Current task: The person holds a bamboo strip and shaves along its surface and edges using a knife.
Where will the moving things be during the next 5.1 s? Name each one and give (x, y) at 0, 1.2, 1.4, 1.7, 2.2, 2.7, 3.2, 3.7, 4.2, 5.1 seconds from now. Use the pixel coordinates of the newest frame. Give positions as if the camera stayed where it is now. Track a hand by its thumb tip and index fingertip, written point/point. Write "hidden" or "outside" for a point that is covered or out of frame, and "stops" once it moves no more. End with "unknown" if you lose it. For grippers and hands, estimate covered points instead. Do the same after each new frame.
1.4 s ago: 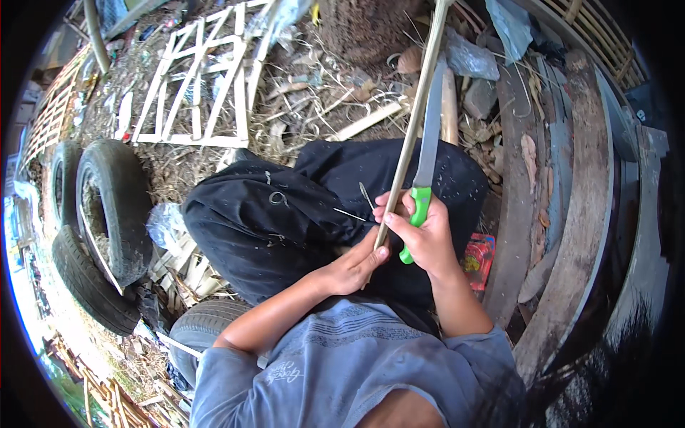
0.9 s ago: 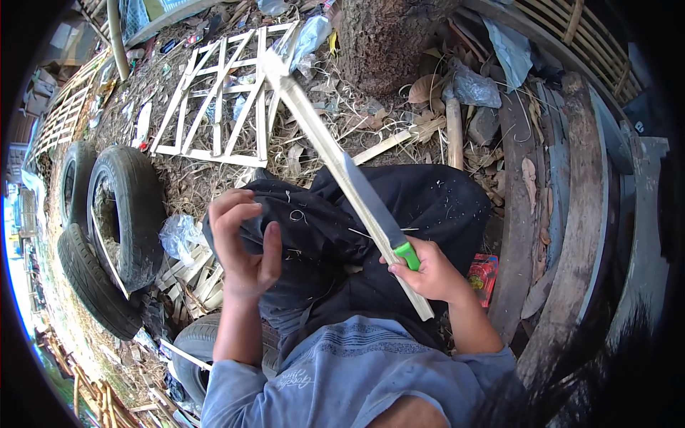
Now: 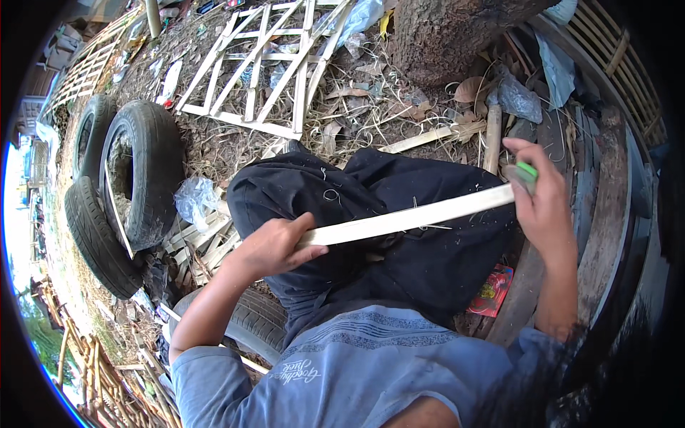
long bamboo strip: (407, 219) (448, 218) (452, 215) (443, 199) (457, 223) (453, 221) stops
green-handled knife: (520, 177) (427, 229) (446, 215) (448, 214) (524, 195) (492, 211) (488, 209) (506, 205) (515, 200) (465, 219)
left hand: (325, 251)/(304, 235) (385, 276)/(374, 276) (384, 276)/(373, 275) (373, 266)/(365, 269) (388, 261)/(379, 261) (385, 267)/(384, 258) (378, 273)/(388, 257) (380, 273)/(379, 261) (381, 273)/(378, 260) (374, 274)/(384, 257)
right hand: (510, 170)/(516, 158) (444, 258)/(459, 263) (468, 239)/(482, 248) (467, 242)/(483, 246) (521, 229)/(516, 233) (500, 242)/(496, 247) (496, 241)/(493, 243) (509, 236)/(505, 240) (509, 233)/(505, 242) (469, 253)/(467, 256)

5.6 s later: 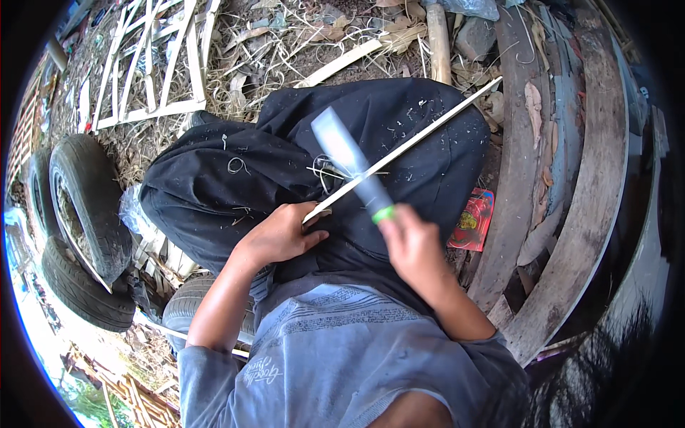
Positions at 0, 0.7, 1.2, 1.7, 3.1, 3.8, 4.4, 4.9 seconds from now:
long bamboo strip: (401, 149) (401, 150) (405, 155) (404, 147) (401, 171) (375, 156) (383, 151) (383, 154)
green-handled knife: (362, 178) (381, 166) (358, 169) (364, 161) (444, 156) (425, 125) (368, 179) (380, 141)
left hand: (324, 236)/(331, 211) (327, 237)/(323, 219) (324, 238)/(319, 219) (326, 241)/(306, 235) (323, 246)/(324, 223) (310, 247)/(301, 243) (301, 223)/(289, 221) (305, 224)/(294, 207)
right hand: (386, 219)/(393, 219) (393, 211)/(400, 211) (381, 212)/(389, 207) (385, 202)/(389, 197) (385, 188)/(408, 179) (413, 175)/(413, 181) (380, 229)/(383, 219) (357, 191)/(359, 167)

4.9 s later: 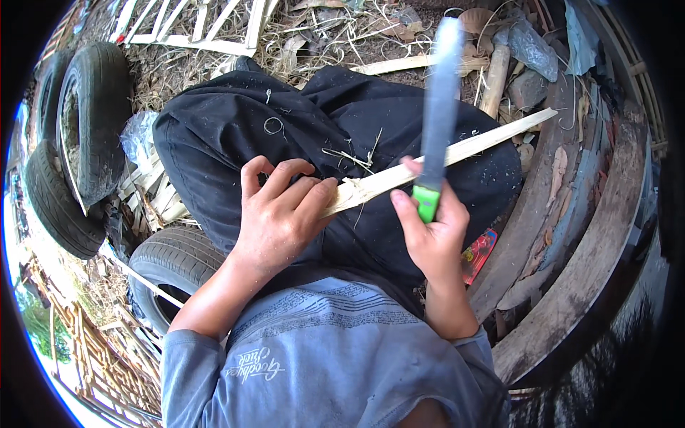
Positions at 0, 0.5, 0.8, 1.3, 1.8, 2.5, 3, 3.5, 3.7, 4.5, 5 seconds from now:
long bamboo strip: (433, 163) (436, 161) (432, 157) (433, 156) (436, 162) (434, 168) (438, 163) (444, 160) (450, 159) (448, 169) (387, 182)
green-handled knife: (435, 150) (428, 153) (561, 150) (473, 171) (395, 180) (487, 157) (439, 173) (438, 182) (442, 179) (381, 218) (409, 187)
left hand: (330, 205)/(329, 184) (348, 208)/(337, 183) (343, 205)/(337, 184) (347, 211)/(336, 195) (350, 221)/(340, 207) (338, 229)/(338, 206) (330, 220)/(334, 196) (322, 216)/(341, 187) (337, 236)/(355, 208) (357, 249)/(347, 262) (281, 276)/(274, 283)
right hand: (397, 189)/(406, 167) (400, 187)/(409, 181) (517, 167)/(515, 167) (474, 199)/(472, 178) (413, 228)/(422, 223) (483, 198)/(486, 202) (454, 215)/(456, 217) (449, 215)/(454, 215) (452, 215)/(458, 213) (401, 244)/(423, 244) (418, 217)/(433, 226)

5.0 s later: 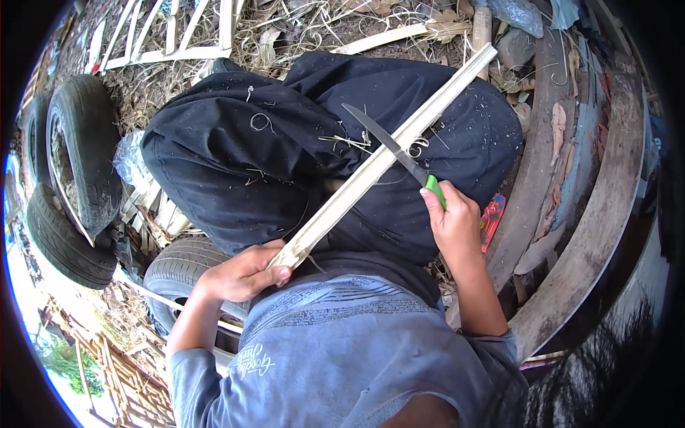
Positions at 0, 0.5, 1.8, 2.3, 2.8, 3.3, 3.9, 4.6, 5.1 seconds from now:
long bamboo strip: (383, 158) (312, 195) (446, 154) (420, 169) (447, 166) (436, 173) (428, 170) (429, 176) (433, 179)
green-handled knife: (407, 160) (421, 135) (378, 187) (555, 152) (398, 187) (445, 163) (424, 170) (482, 152) (533, 164)
left hand: (291, 271)/(285, 279) (198, 331)/(205, 341) (351, 240)/(338, 238) (303, 268)/(302, 263) (331, 255)/(328, 251) (325, 263)/(321, 257) (298, 262)/(296, 259) (290, 264)/(281, 261) (288, 255)/(282, 251)
right hand: (421, 190)/(437, 197) (433, 172)/(440, 185) (404, 214)/(434, 215) (561, 175)/(558, 183) (419, 217)/(442, 221) (458, 199)/(485, 204) (445, 204)/(463, 210) (494, 193)/(498, 205) (528, 188)/(529, 198)

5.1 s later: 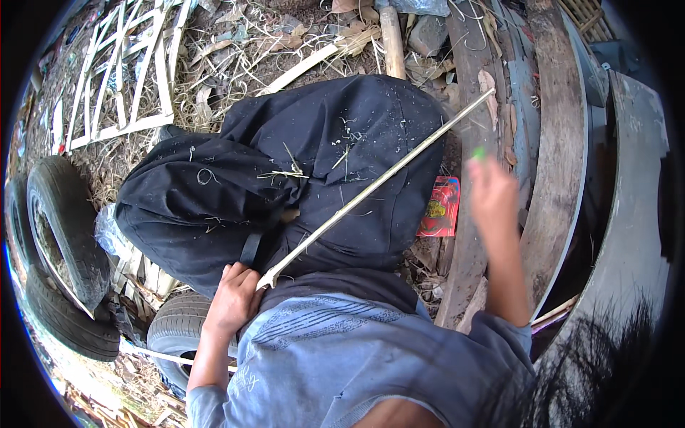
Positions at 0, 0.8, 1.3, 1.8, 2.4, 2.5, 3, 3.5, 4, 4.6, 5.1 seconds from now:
long bamboo strip: (377, 184) (379, 153) (356, 141) (337, 101) (302, 115) (295, 114) (253, 117) (297, 120) (300, 110) (310, 124) (300, 134)
green-handled knife: (466, 137) (491, 79) (487, 46) (319, 134) (266, 151) (334, 69) (489, 81) (436, 76) (325, 96) (396, 78) (529, 59)
left hand: (263, 288)/(256, 285) (264, 306)/(253, 252) (302, 231)/(300, 243) (310, 217)/(294, 208) (307, 249)/(281, 226) (297, 244)/(272, 219) (255, 246)/(234, 232) (285, 236)/(272, 228) (302, 245)/(274, 218) (294, 259)/(269, 235) (288, 278)/(270, 254)
right hand: (466, 161)/(474, 170) (426, 102)/(456, 114) (432, 67)/(448, 89) (356, 147)/(393, 131) (308, 162)/(347, 139) (352, 90)/(383, 85) (465, 85)/(476, 103) (425, 97)/(427, 105) (360, 107)/(397, 93) (411, 104)/(433, 104) (524, 68)/(520, 83)

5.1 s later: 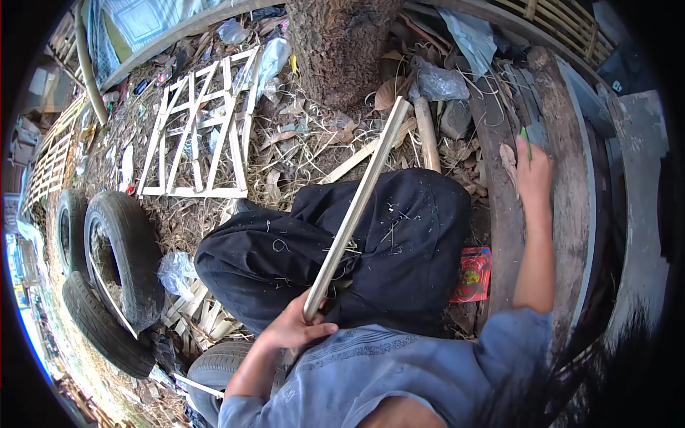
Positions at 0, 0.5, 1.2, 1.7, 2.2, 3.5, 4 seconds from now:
long bamboo strip: (351, 219) (370, 233) (412, 217) (429, 237) stops
green-handled knife: (522, 126) (440, 137) (409, 221) (477, 192) (465, 203) (480, 194) (469, 199)
left hand: (339, 327)/(325, 309) (345, 334)/(334, 318) (357, 293)/(347, 294) (371, 299)/(363, 301) (370, 298)/(363, 299) stops
right hand: (517, 137)/(520, 150) (452, 151)/(461, 161) (427, 242)/(453, 242) (480, 218)/(493, 226) (478, 219)/(488, 226) (488, 222)/(485, 241) (461, 243)/(461, 259)

